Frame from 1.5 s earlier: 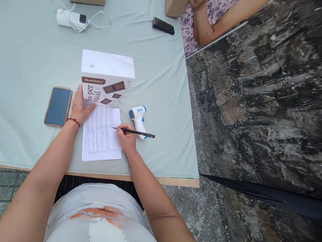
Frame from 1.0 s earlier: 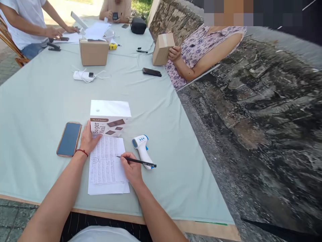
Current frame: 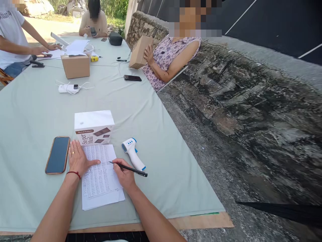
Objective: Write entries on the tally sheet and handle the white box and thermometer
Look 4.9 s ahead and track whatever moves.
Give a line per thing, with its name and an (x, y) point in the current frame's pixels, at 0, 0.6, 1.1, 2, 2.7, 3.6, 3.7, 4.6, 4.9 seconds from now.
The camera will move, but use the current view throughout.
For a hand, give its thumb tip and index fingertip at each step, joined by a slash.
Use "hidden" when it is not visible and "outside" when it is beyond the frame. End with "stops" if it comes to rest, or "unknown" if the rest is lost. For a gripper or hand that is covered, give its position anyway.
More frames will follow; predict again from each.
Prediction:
left hand: (100, 160)/(76, 141) (100, 160)/(79, 142) (104, 164)/(81, 140) (104, 165)/(81, 141) stops
right hand: (114, 164)/(112, 163) (116, 164)/(115, 164) (116, 167)/(116, 168) (116, 168)/(115, 169) (116, 168)/(116, 169) stops

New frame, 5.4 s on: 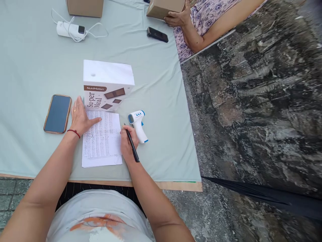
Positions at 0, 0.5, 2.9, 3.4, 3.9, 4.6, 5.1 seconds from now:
white and blue infrared thermometer: (138, 124) (138, 124) (117, 120) (123, 124) (133, 121) (134, 124) (134, 124)
black pen: (132, 144) (108, 138) (103, 139) (103, 139) (103, 139) (143, 133) (131, 139)
left hand: (100, 120)/(81, 95) (98, 111)/(87, 88) (101, 110)/(95, 101) (93, 107)/(86, 93) (96, 112)/(79, 89) (99, 119)/(80, 89) unknown
right hand: (123, 131)/(121, 129) (114, 133)/(110, 124) (113, 125)/(110, 126) (118, 130)/(116, 128) (129, 127)/(135, 122) (123, 138)/(123, 138) (116, 137)/(115, 138)

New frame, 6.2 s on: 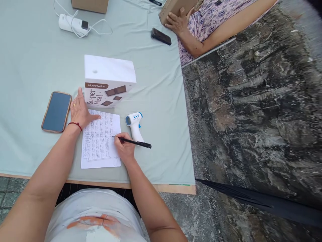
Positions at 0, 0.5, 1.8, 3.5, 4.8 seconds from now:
white Super Meal box: (109, 81) (109, 81) (109, 81) (99, 81) (103, 86)
white and blue infrared thermometer: (134, 126) (134, 126) (134, 126) (133, 122) (111, 112)
black pen: (132, 141) (131, 141) (132, 142) (103, 133) (103, 133)
left hand: (99, 118)/(81, 86) (99, 119)/(81, 86) (100, 119)/(81, 86) (89, 97)/(78, 85) (90, 98)/(90, 93)
right hand: (116, 138)/(115, 140) (116, 139)/(115, 140) (117, 138)/(116, 140) (125, 131)/(132, 121) (107, 113)/(107, 118)

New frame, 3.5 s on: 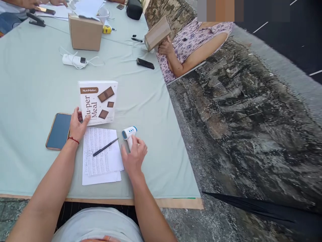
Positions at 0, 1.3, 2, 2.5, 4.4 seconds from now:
white Super Meal box: (98, 103) (102, 107) (102, 106) (100, 104) (109, 107)
white and blue infrared thermometer: (130, 136) (110, 129) (114, 135) (134, 148) (137, 145)
black pen: (106, 147) (106, 147) (106, 147) (106, 147) (133, 160)
left hand: (90, 116)/(80, 106) (91, 117)/(90, 113) (96, 120)/(90, 113) (96, 118)/(89, 110) (99, 130)/(89, 107)
right hand: (124, 145)/(129, 136) (106, 130)/(106, 134) (110, 137)/(110, 141) (128, 155)/(125, 153) (118, 154)/(118, 155)

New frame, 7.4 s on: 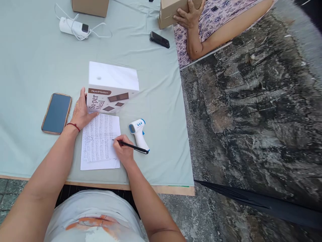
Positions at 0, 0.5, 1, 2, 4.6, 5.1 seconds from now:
black pen: (131, 146) (132, 146) (136, 148) (101, 129) stops
right hand: (116, 141)/(116, 143) (117, 141)/(117, 142) (119, 139)/(119, 140) (131, 135)/(139, 130) (130, 137)/(136, 131) (122, 134)/(119, 129)

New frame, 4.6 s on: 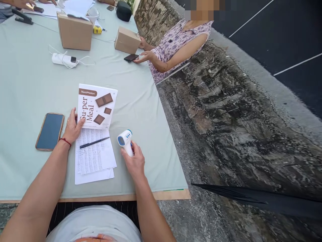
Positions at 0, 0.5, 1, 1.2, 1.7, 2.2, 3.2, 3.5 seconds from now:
white Super Meal box: (97, 107) (102, 107) (105, 109) stops
black pen: (94, 142) (94, 142) (99, 147) (130, 156) (123, 157) stops
left hand: (85, 119)/(78, 107) (88, 123)/(80, 108) (90, 127)/(83, 110) (92, 128)/(84, 110) (93, 127)/(86, 111) stops
right hand: (122, 148)/(128, 142) (114, 145)/(111, 141) (108, 149)/(108, 151) (112, 152)/(114, 153) (108, 154)/(108, 155) stops

